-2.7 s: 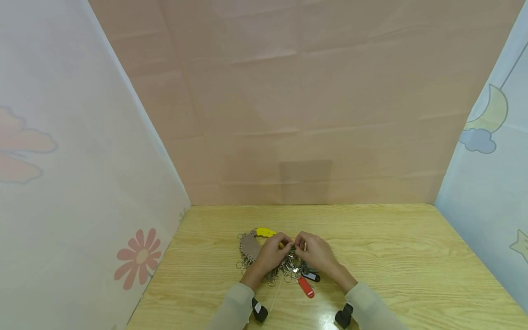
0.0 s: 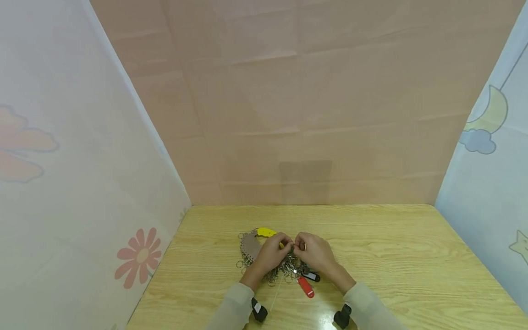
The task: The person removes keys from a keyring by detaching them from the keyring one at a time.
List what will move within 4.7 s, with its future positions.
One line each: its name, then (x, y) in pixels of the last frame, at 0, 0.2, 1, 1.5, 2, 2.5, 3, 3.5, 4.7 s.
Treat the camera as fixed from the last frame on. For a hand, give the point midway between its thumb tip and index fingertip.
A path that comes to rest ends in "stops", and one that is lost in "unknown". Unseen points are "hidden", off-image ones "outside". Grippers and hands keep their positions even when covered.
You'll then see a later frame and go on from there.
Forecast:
key with green tag: hidden hidden hidden hidden hidden hidden (294, 249) (294, 249) (307, 240)
right hand: (300, 252) (300, 252) (301, 252) (301, 252) (301, 253) (301, 250) (301, 252) (301, 248) (313, 238)

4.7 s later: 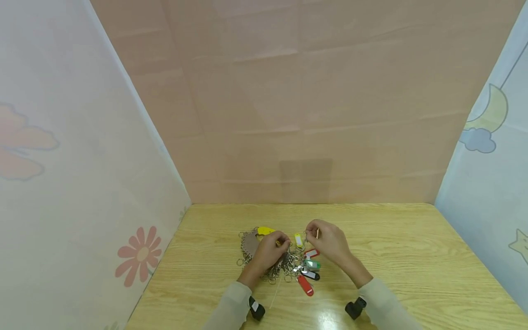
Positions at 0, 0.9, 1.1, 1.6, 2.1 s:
key with green tag: (307, 238) (327, 230) (333, 229) (345, 227) (360, 226)
right hand: (312, 236) (336, 226) (342, 225) (355, 222) (369, 220)

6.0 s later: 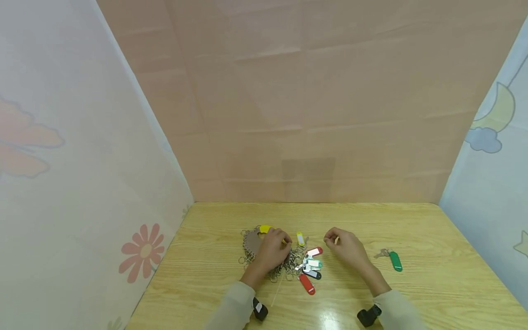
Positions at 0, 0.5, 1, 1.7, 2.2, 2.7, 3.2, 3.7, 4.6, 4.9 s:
right hand: (331, 243) (317, 248) (307, 246) stops

